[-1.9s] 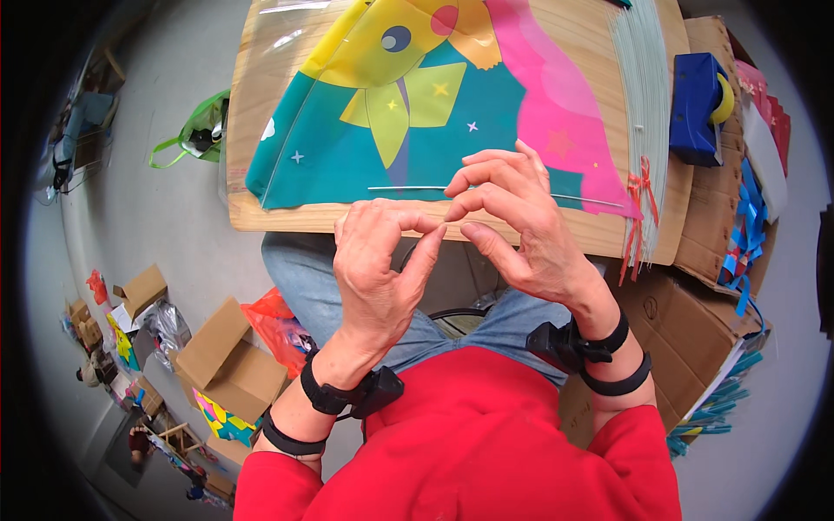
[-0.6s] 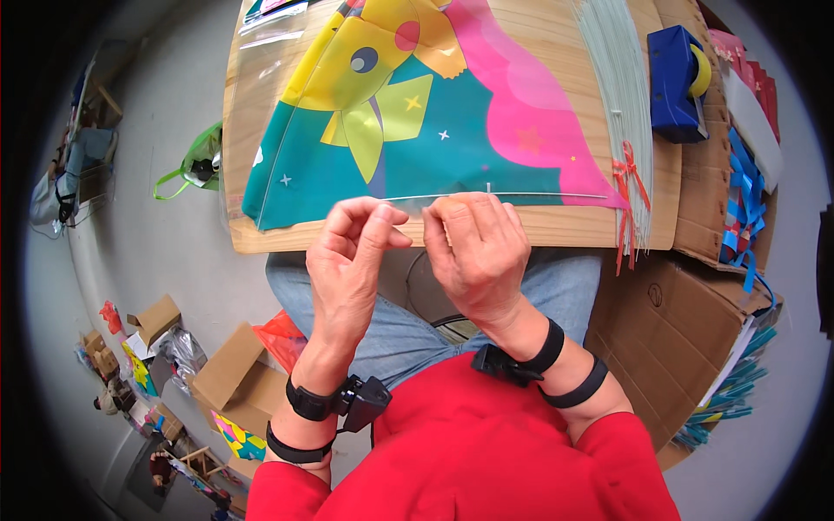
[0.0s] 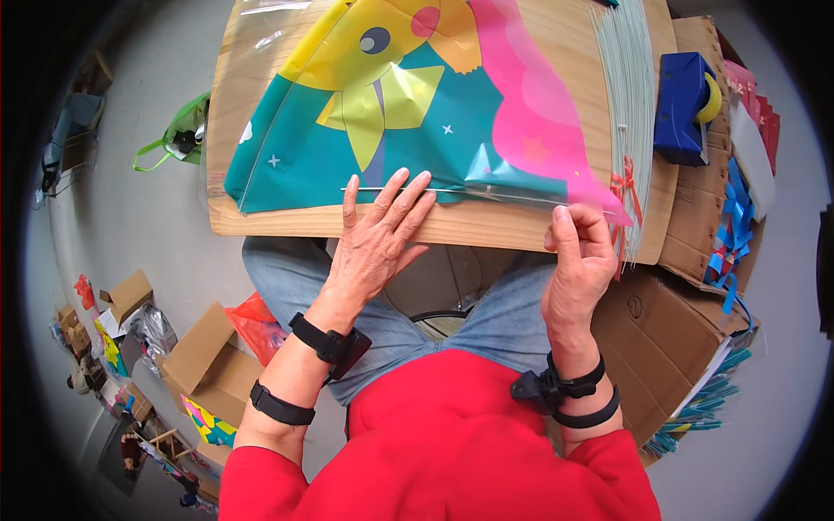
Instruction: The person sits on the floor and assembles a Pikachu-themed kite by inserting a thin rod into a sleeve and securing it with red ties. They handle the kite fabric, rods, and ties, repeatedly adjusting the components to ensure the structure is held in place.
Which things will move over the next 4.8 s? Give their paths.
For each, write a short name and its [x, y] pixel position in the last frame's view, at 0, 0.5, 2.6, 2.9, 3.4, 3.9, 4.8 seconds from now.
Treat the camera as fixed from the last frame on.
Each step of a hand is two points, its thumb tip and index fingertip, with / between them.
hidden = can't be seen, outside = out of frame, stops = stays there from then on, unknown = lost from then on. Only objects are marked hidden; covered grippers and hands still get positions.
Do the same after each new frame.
clear tape strip: [528, 199] [618, 215] [703, 255] [709, 256] [699, 250] [695, 245] [685, 238]
thin white rod with connector: [480, 194] [480, 194] [506, 197] [495, 193] [488, 193] stops
left hand: [422, 253]/[432, 194] [424, 257]/[431, 196] [467, 229]/[488, 158] [460, 209]/[488, 154] [482, 202]/[487, 187] [476, 180]/[484, 154] [470, 200]/[476, 179]
right hand: [559, 213]/[563, 214] [639, 224]/[637, 221] [727, 277]/[719, 273] [702, 265]/[700, 260] [680, 256]/[678, 253] [677, 252]/[668, 247] [668, 243]/[665, 241]

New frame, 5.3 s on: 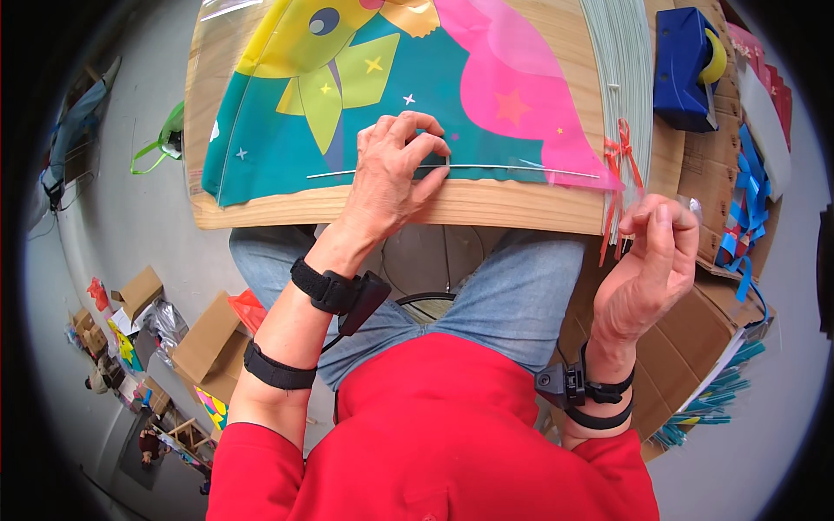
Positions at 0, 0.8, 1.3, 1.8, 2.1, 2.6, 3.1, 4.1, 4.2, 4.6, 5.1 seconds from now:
clear tape strip: [680, 206] [683, 204] [682, 205] [673, 206] [543, 169] [399, 186] [404, 216] [704, 193] [703, 190] [723, 202] [737, 220]
thin white rod with connector: [448, 165] [450, 170] [455, 167] [458, 165] [458, 165] [458, 165] [458, 165] [467, 170] stops
left hand: [438, 169]/[441, 155] [440, 177]/[437, 163] [449, 172]/[446, 160] [438, 181]/[442, 145] [404, 220]/[406, 184] [400, 295]/[364, 227] [383, 236]/[372, 232] [468, 218]/[475, 143] [491, 226]/[500, 145] [493, 239]/[499, 152] [491, 242]/[501, 152]
right hand: [662, 214]/[657, 208] [661, 215]/[657, 209] [659, 216]/[655, 211] [647, 218]/[652, 214] [522, 198]/[552, 202] [422, 218]/[432, 204] [448, 242]/[462, 220] [682, 198]/[685, 206] [683, 197]/[686, 207] [708, 211]/[704, 215] [751, 241]/[745, 243]

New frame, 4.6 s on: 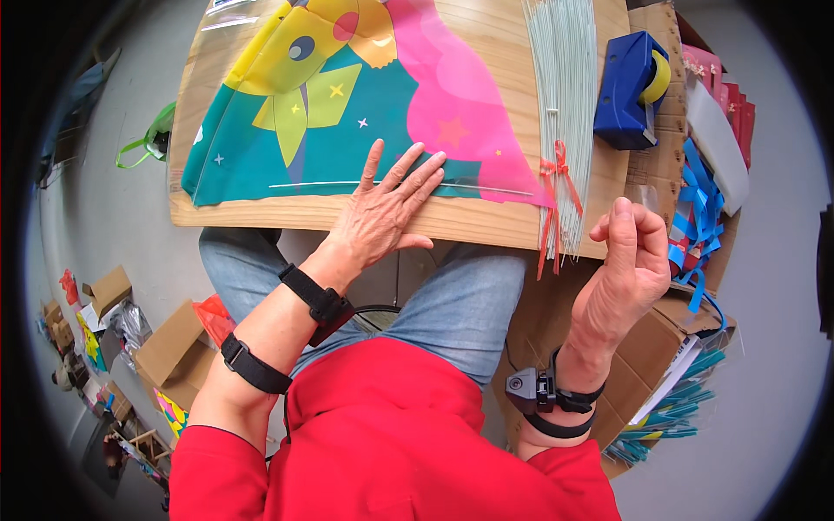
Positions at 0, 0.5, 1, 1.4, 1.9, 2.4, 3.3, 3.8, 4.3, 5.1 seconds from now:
clear tape strip: [640, 197] [662, 216] [674, 224] [692, 224] [483, 186] [338, 210] [378, 264] [434, 191] [428, 194] [420, 191]
left hand: [431, 251]/[439, 171] [429, 253]/[441, 171] [429, 247]/[444, 169] [434, 213]/[456, 163] [368, 276]/[360, 193] [345, 259]/[314, 211] [353, 255]/[346, 261] [276, 218]/[266, 232] [263, 209]/[257, 226] [271, 191]/[264, 207]
right hand: [623, 206]/[620, 212] [679, 234]/[673, 237] [700, 239]/[693, 240] [679, 231]/[674, 228] [477, 214]/[496, 214] [381, 223]/[390, 208] [422, 251]/[460, 211] [553, 201]/[558, 214] [562, 190]/[562, 213] [561, 200]/[561, 207]

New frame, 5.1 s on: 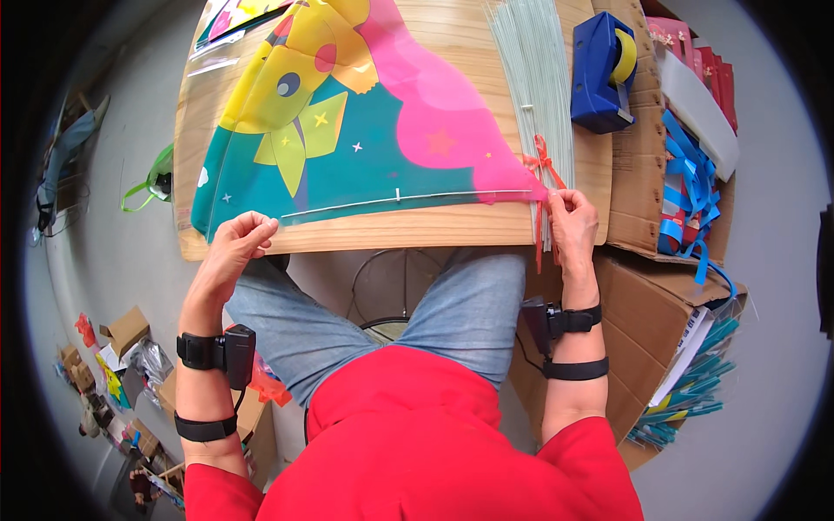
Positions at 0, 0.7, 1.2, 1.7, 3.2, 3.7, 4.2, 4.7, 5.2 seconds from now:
clear tape strip: [412, 203] [410, 204] [407, 202] [409, 203] [411, 203] [411, 203] [400, 203] stops
left hand: [274, 219]/[269, 235] [277, 219]/[274, 232] [274, 213]/[271, 226] [277, 212]/[276, 220] [285, 217]/[282, 223] [285, 214]/[282, 222] [283, 213]/[280, 225] [279, 208]/[283, 225] [286, 214]/[290, 217]
right hand: [551, 193]/[553, 200] [557, 190]/[558, 198] [556, 190]/[556, 198] [557, 191]/[557, 199] [561, 190]/[563, 198] [562, 189]/[564, 197] [354, 237]/[348, 225] [298, 209]/[282, 185] [296, 208]/[279, 189]

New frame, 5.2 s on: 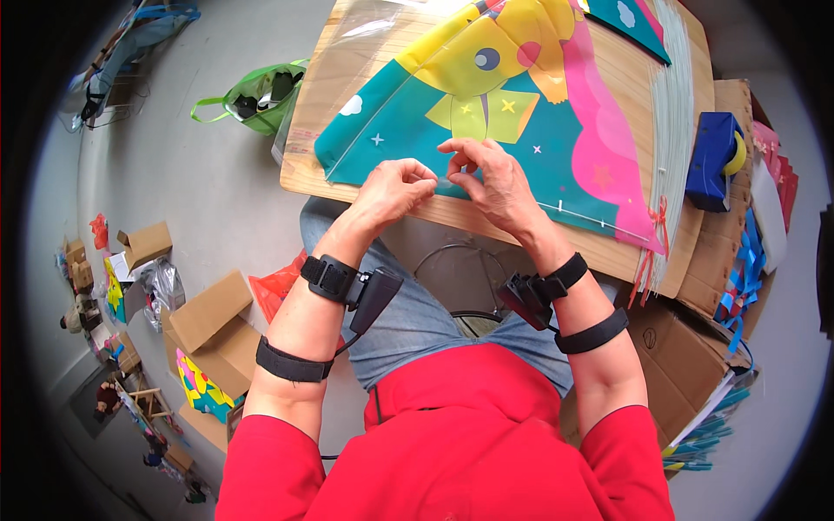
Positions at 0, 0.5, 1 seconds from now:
right hand: [457, 179]/[446, 153] [461, 187]/[454, 161] [474, 192]/[470, 163]

